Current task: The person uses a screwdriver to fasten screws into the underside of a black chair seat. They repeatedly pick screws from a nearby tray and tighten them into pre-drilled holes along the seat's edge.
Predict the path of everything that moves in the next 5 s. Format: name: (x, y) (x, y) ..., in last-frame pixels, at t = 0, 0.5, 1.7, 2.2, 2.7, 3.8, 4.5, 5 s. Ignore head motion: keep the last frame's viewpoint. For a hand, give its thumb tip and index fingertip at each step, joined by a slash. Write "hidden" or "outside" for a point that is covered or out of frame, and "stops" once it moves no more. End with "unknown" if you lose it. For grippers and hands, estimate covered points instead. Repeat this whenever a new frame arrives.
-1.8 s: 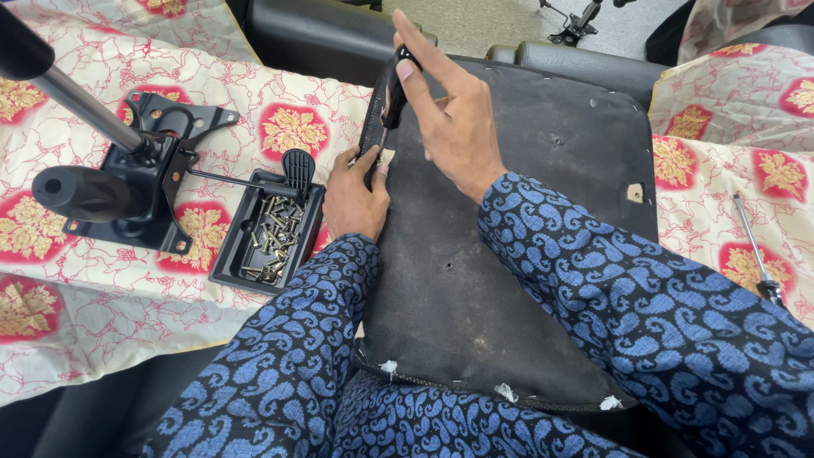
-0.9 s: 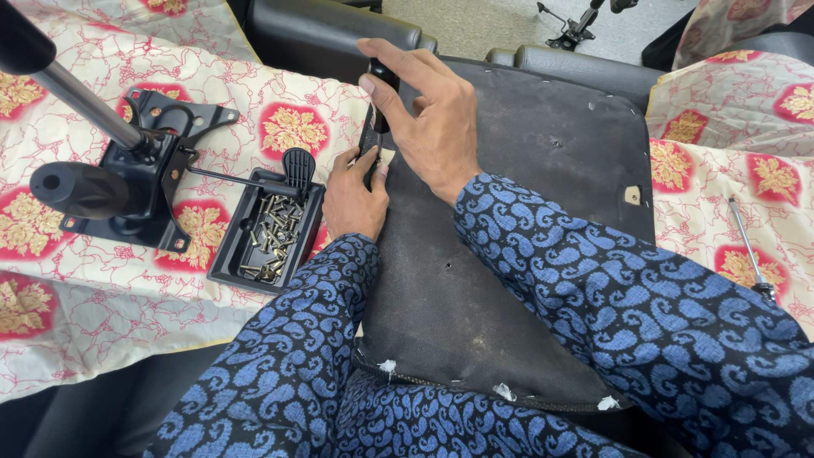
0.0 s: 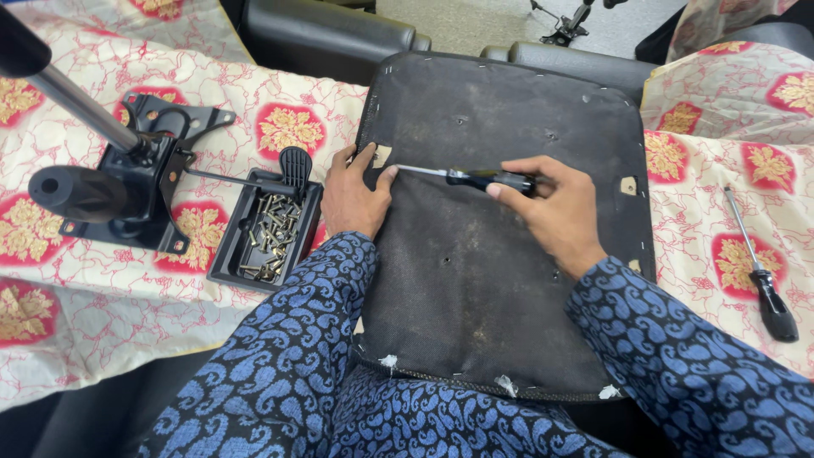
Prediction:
black-handled screwdriver: (468, 178) (732, 196) (660, 303) stops
left hand: (393, 170)/(370, 146) (391, 167)/(371, 144) (278, 231)/(259, 219) (277, 230)/(265, 226) (276, 234)/(270, 227) (279, 246)/(262, 231) (276, 219)/(267, 215) (358, 205)/(364, 205)
right hand: (496, 192)/(505, 170) (745, 230)/(762, 237) (340, 217)/(337, 204) (314, 237)/(309, 227) (319, 234)/(312, 226) (328, 235)/(321, 226) (328, 230)/(323, 213) (376, 209)/(372, 195)

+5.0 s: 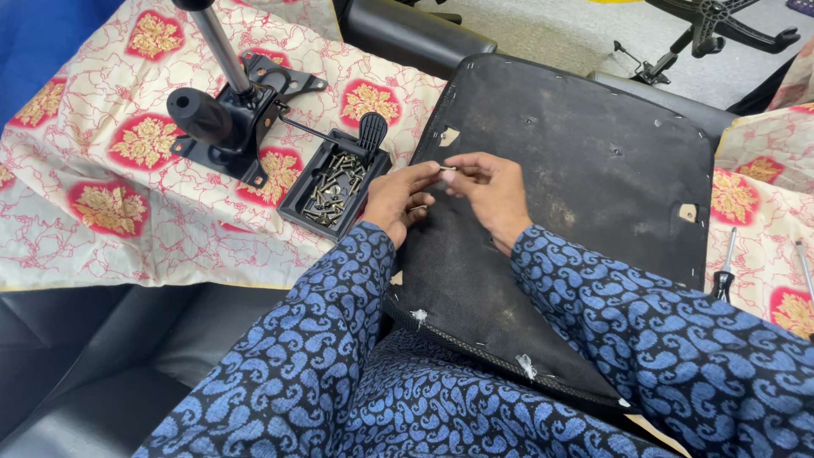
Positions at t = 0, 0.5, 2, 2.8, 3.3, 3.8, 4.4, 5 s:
black-handled screwdriver: (724, 277) (724, 277) (724, 277) (735, 277) (785, 253) (542, 158) hidden hidden
small metal screw: (446, 169) (425, 191) stops
left hand: (431, 169)/(435, 173) (419, 204)/(417, 192) (433, 195)/(419, 193) (436, 193)/(426, 190) stops
right hand: (448, 175)/(446, 163) (436, 189)/(435, 176) (604, 154)/(609, 155) (728, 296)/(744, 306) (790, 261)/(780, 283) (583, 126)/(612, 88) (476, 108)/(503, 52) (471, 116)/(500, 49)

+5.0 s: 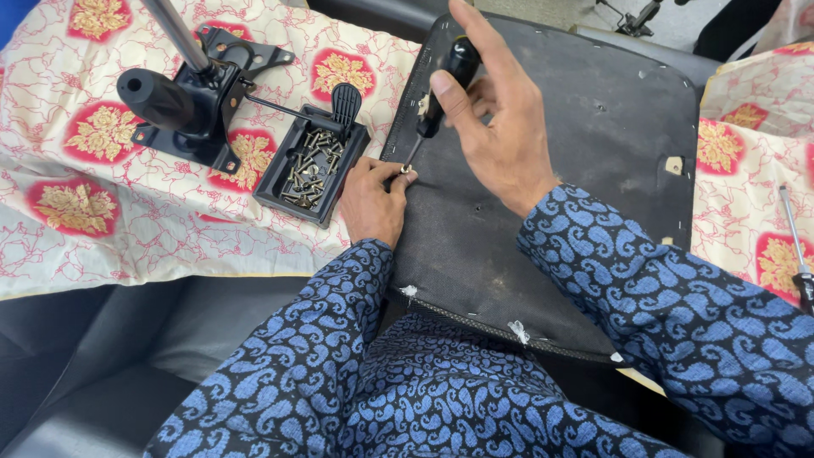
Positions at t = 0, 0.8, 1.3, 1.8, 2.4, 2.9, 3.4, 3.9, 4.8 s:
black-handled screwdriver: (434, 112) (435, 107) (435, 112) (430, 109) (426, 102) (428, 103) (422, 108) (416, 108) (403, 109)
right hand: (442, 89)/(466, 13) (405, 106)/(405, 51) (410, 95)/(407, 40) (407, 90)/(405, 33) (417, 73)/(411, 4) (441, 83)/(445, 0) (426, 74)/(423, 0) (424, 80)/(422, 22) (425, 87)/(424, 30)

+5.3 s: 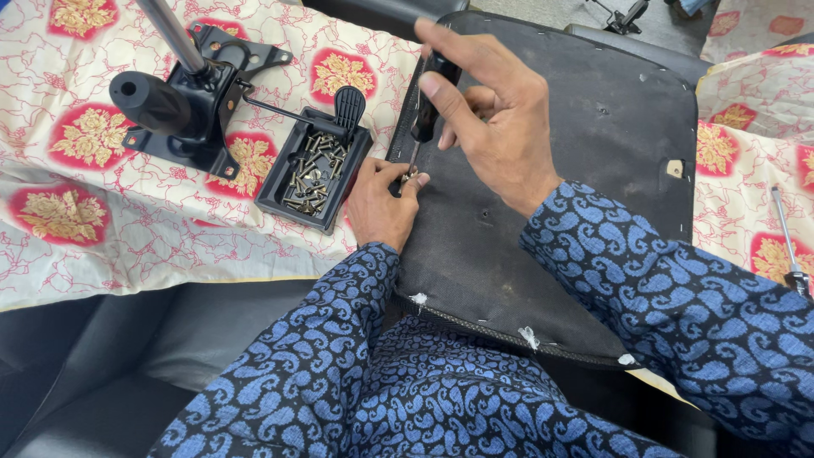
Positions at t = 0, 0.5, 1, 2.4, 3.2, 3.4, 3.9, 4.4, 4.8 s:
right hand: (430, 88)/(428, 37) (420, 82)/(412, 42) (414, 84)/(411, 32) (422, 80)/(420, 42) (442, 67)/(438, 2) (418, 85)/(418, 42) (426, 81)/(424, 45) (428, 83)/(429, 43) (433, 84)/(423, 38)

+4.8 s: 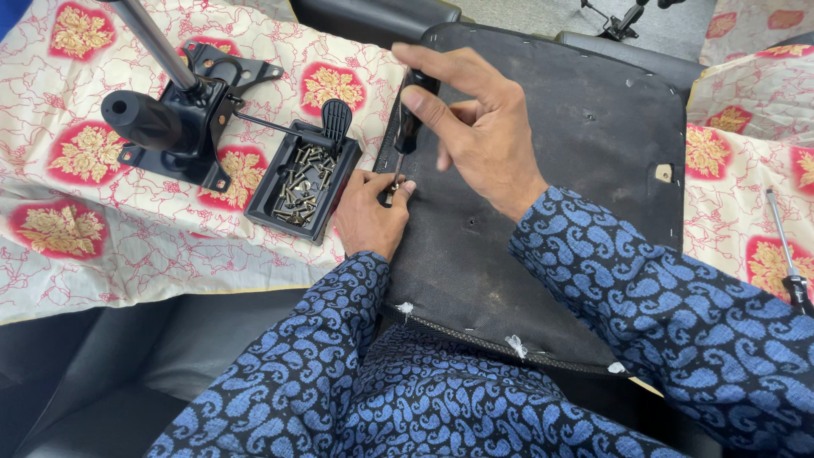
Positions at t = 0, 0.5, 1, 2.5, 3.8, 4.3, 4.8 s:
right hand: (411, 99)/(401, 55) (414, 86)/(400, 51) (416, 89)/(406, 51) (442, 85)/(428, 32) (420, 99)/(417, 51) (423, 98)/(416, 42) (443, 94)/(426, 44)

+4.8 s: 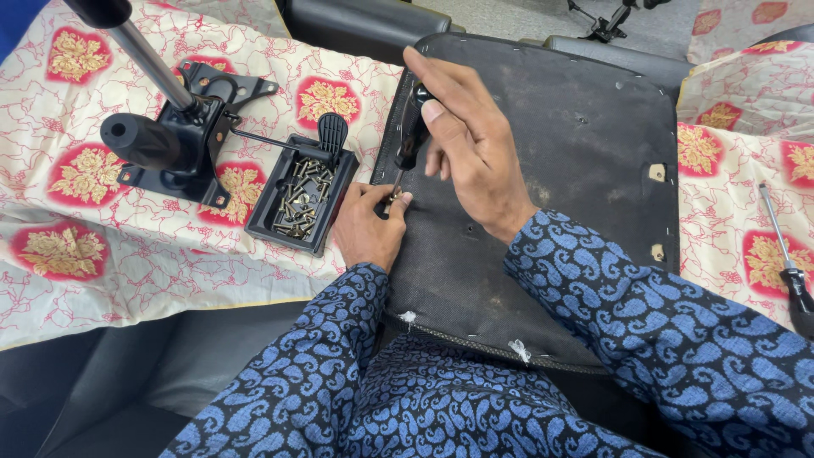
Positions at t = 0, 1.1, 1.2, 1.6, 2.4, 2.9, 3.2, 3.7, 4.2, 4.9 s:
right hand: (431, 109)/(413, 63) (425, 108)/(415, 67) (408, 107)/(394, 77) (428, 101)/(412, 56) (404, 108)/(394, 69) (403, 108)/(395, 63) (397, 105)/(390, 79) (412, 101)/(407, 76) (391, 126)/(392, 97) (419, 100)/(405, 42)

